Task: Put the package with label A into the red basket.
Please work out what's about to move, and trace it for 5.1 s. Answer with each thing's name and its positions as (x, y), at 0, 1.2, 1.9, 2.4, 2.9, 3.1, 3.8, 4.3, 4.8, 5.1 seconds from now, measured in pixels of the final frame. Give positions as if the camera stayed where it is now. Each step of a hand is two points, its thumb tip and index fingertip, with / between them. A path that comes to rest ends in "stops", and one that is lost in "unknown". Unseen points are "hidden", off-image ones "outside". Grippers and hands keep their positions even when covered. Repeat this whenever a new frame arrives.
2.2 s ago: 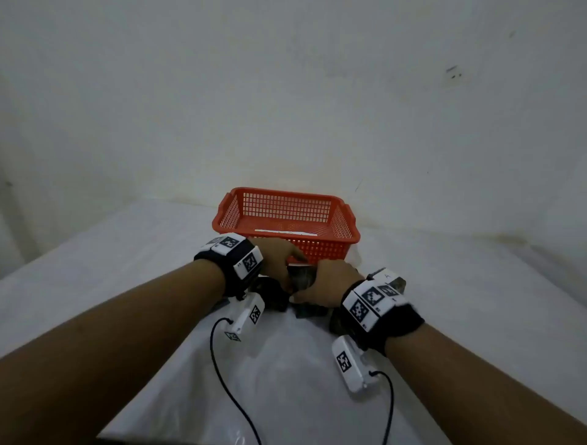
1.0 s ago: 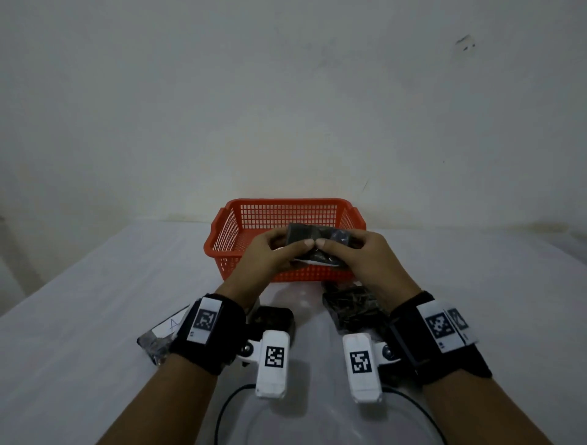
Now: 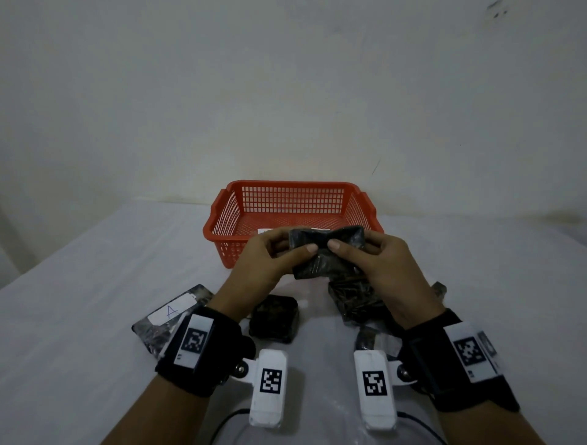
dark wrapped package with bold A label: (327, 251) (326, 252) (325, 259) (327, 252) (330, 249) (327, 251) (329, 250) (327, 253) (324, 248) (321, 264)
left hand: (311, 247)/(313, 230) (311, 254)/(311, 231) (311, 250)/(316, 234) (312, 258)/(310, 233) (312, 241)/(316, 231) (314, 248)/(306, 224) (322, 281)/(311, 214) (314, 267)/(316, 223) (312, 266)/(302, 215) (302, 283)/(308, 221)
right hand: (332, 243)/(335, 234) (333, 252)/(338, 227) (331, 247)/(330, 237) (338, 242)/(341, 219) (334, 250)/(325, 235) (336, 252)/(320, 243) (334, 247)/(328, 239) (335, 244)/(319, 249) (328, 263)/(324, 232) (340, 240)/(326, 233)

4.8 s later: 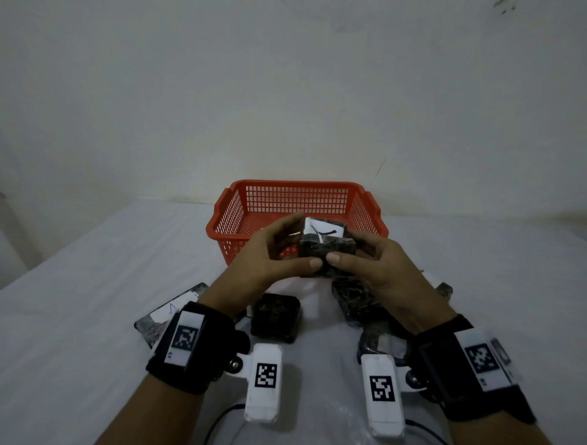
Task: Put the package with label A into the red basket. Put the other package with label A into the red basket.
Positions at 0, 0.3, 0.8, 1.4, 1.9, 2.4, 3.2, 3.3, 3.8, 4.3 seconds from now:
dark wrapped package with bold A label: (327, 245) (323, 261) (323, 224) (282, 181) (268, 203) (266, 208) stops
flat dark wrapped package with thin A label: (355, 302) (355, 302) (355, 302) (355, 302) (355, 302) (355, 302) (355, 302) (355, 302) (355, 302) (369, 292)
left hand: (314, 264)/(305, 213) (305, 281)/(312, 219) (300, 216)/(306, 222) (250, 169)/(243, 175) unknown
right hand: (331, 260)/(327, 230) (344, 237)/(329, 231) (331, 221)/(325, 215) (285, 178)/(291, 183) (271, 199)/(279, 204) (261, 204)/(279, 209) (297, 136)/(312, 133) (304, 141)/(323, 126) (342, 227)/(355, 200) (379, 320)/(372, 276)

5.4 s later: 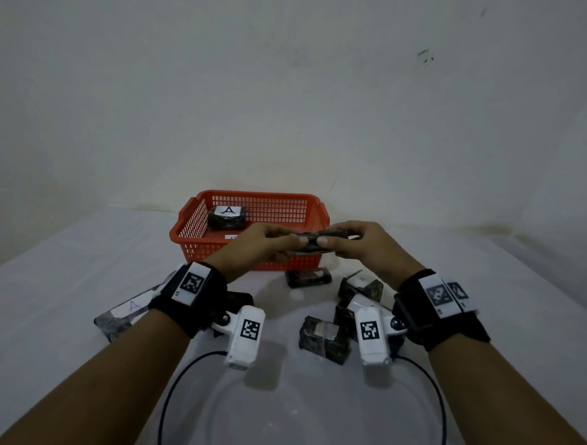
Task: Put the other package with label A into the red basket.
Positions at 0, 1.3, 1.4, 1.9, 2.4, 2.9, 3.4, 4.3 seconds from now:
flat dark wrapped package with thin A label: (316, 241) (273, 248) (276, 248) (274, 248) (273, 255) (273, 248) stops
left hand: (303, 238)/(307, 239) (259, 251)/(259, 230) (260, 254)/(261, 232) (261, 250)/(259, 221) (254, 249)/(258, 237) (256, 252)/(256, 230) (265, 251)/(260, 231) (260, 272)/(255, 223)
right hand: (320, 237)/(322, 232) (277, 256)/(283, 233) (279, 257)/(285, 233) (284, 244)/(280, 238) (273, 257)/(277, 242) (279, 249)/(282, 233) (281, 252)/(281, 236) (281, 251)/(275, 234)

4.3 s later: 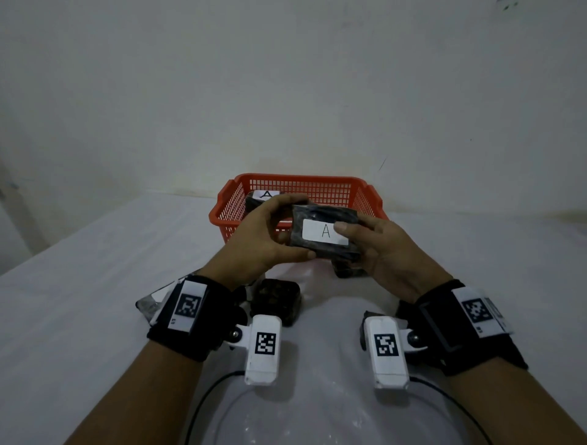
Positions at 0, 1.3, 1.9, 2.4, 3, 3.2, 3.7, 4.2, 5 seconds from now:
left hand: (312, 256)/(304, 201) (311, 239)/(312, 217) (313, 235)/(309, 211) (323, 245)/(315, 217) (318, 256)/(309, 207) (326, 255)/(316, 203) (312, 231)/(310, 204) (319, 232)/(318, 208) (308, 245)/(312, 206)
right hand: (337, 232)/(327, 214) (336, 230)/(335, 217) (331, 226)/(319, 223) (331, 239)/(329, 217) (332, 237)/(329, 217) (333, 230)/(334, 217) (344, 203)/(326, 214) (338, 236)/(332, 206) (338, 209)/(323, 216)

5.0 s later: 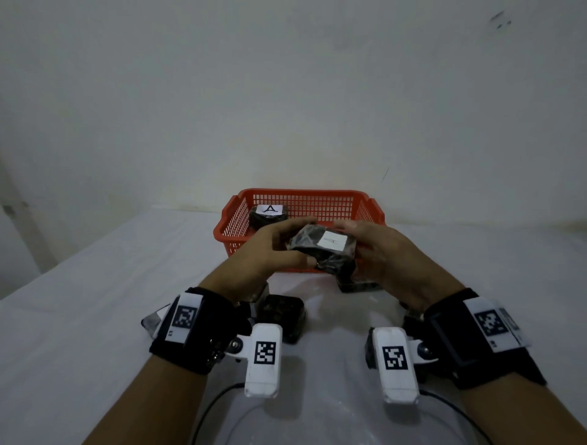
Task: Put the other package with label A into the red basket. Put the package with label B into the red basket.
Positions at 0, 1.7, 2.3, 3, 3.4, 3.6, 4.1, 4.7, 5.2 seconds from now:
flat dark wrapped package with thin A label: (324, 248) (304, 219) stops
small black package with B label: (283, 316) (283, 316) (283, 316) (283, 316) (283, 316) (285, 309) (292, 290) (317, 245) (330, 239)
left hand: (312, 262)/(315, 221) (246, 219)/(245, 208) (248, 195)/(243, 186) (288, 192)/(288, 173) (280, 324)/(297, 263) (271, 341)/(288, 304) (282, 317)/(292, 284) (314, 246)/(319, 232) (320, 235)/(327, 226)
right hand: (340, 225)/(326, 232) (309, 217)/(326, 216) (319, 190)/(327, 193) (300, 184)/(313, 161) (280, 297)/(286, 262) (281, 337)/(288, 293) (290, 319)/(289, 292) (321, 244)/(313, 238) (336, 236)/(331, 228)

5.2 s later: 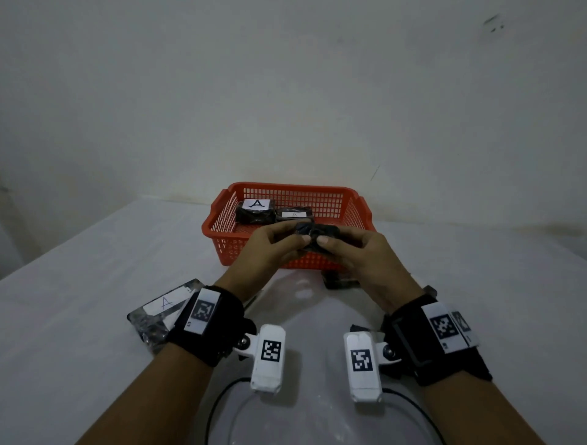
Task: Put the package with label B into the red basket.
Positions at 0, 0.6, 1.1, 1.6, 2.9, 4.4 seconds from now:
small black package with B label: (317, 238) (317, 247) (319, 248) (320, 260) (323, 250) (322, 266)
left hand: (306, 236)/(314, 227) (306, 250)/(304, 226) (309, 274)/(309, 224) (309, 256)/(313, 235) (318, 263)/(319, 241) (311, 259)/(316, 245)
right hand: (321, 238)/(318, 228) (324, 259)/(319, 235) (325, 250)/(315, 246) (323, 251)/(319, 245) (329, 255)/(314, 249) (325, 257)/(318, 258)

